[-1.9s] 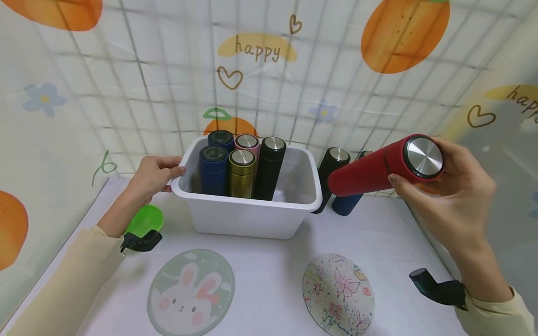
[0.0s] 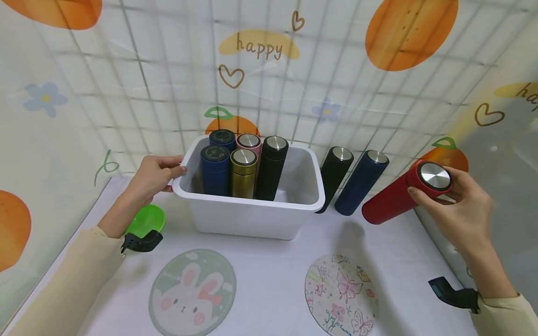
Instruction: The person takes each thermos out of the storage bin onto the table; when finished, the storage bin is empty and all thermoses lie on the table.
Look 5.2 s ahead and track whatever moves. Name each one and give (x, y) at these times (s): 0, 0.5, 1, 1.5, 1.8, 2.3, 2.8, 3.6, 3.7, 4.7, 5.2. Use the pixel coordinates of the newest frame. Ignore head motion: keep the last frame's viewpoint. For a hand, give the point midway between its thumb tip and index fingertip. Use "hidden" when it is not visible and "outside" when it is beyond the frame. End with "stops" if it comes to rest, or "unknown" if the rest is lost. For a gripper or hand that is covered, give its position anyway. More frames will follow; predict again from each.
red thermos: (405, 193) (406, 194) (404, 191) (396, 186) (395, 187) (393, 187) (394, 187) stops
right hand: (421, 181) (422, 180) (417, 174) (408, 168) (407, 167) (405, 165) (408, 165) (427, 153) (425, 150) (365, 138) (344, 140)

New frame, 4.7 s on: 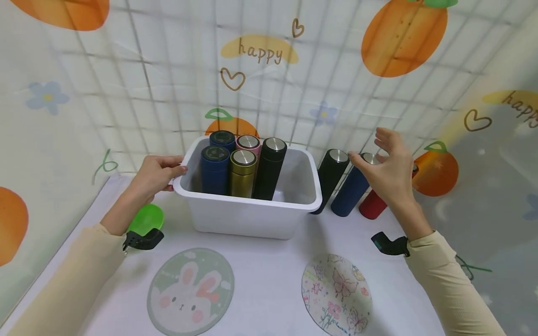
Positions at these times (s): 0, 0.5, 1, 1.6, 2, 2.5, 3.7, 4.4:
right hand: (361, 141) (341, 142) (327, 140) (307, 143) (297, 145) (286, 146) (272, 148) (275, 153)

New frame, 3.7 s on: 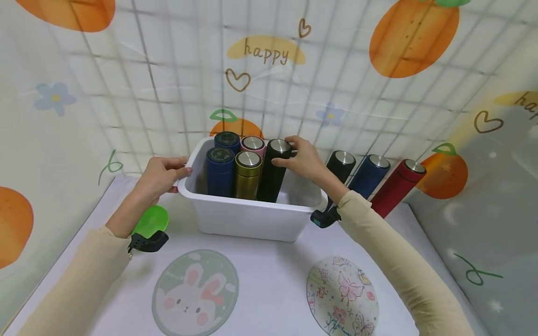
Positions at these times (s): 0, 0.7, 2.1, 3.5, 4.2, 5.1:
black thermos: (274, 172) (279, 174) (287, 175) (305, 169) (319, 159) (341, 155)
right hand: (277, 150) (280, 154) (288, 161) (308, 157) (326, 146) (350, 142)

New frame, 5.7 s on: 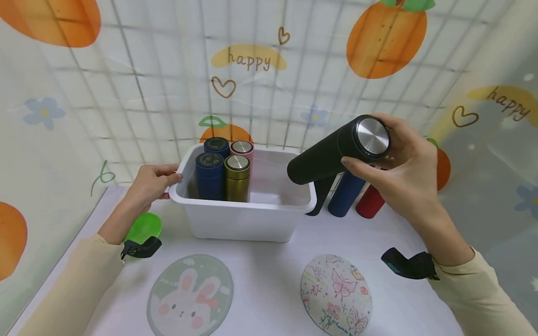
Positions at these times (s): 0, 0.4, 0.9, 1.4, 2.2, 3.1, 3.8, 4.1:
black thermos: (336, 152) (353, 155) (372, 163) (384, 171) (399, 188) (409, 203) (416, 206) (418, 206)
right hand: (353, 141) (371, 145) (394, 155) (406, 165) (417, 177) (424, 190) (431, 191) (434, 190)

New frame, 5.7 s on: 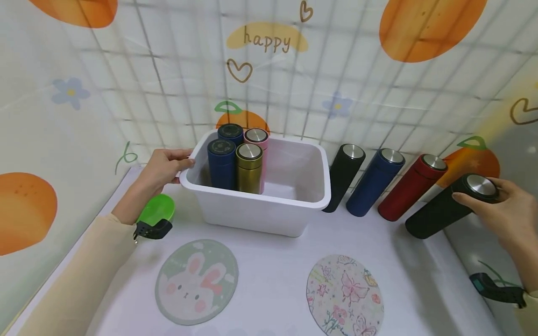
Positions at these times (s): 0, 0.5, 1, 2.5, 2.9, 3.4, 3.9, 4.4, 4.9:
black thermos: (450, 206) (448, 205) (441, 202) (429, 194) (436, 193) (446, 198) stops
right hand: (470, 189) (475, 185) (469, 181) (462, 171) (482, 170) (511, 174) (443, 160) (369, 166) (327, 165)

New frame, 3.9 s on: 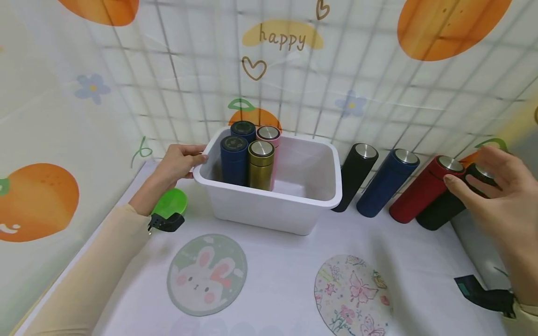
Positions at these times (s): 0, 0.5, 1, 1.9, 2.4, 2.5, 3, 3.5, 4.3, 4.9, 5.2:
right hand: (460, 162) (383, 166) (340, 164) (295, 157) (283, 156) (281, 156) (265, 154) (261, 152) (258, 156) stops

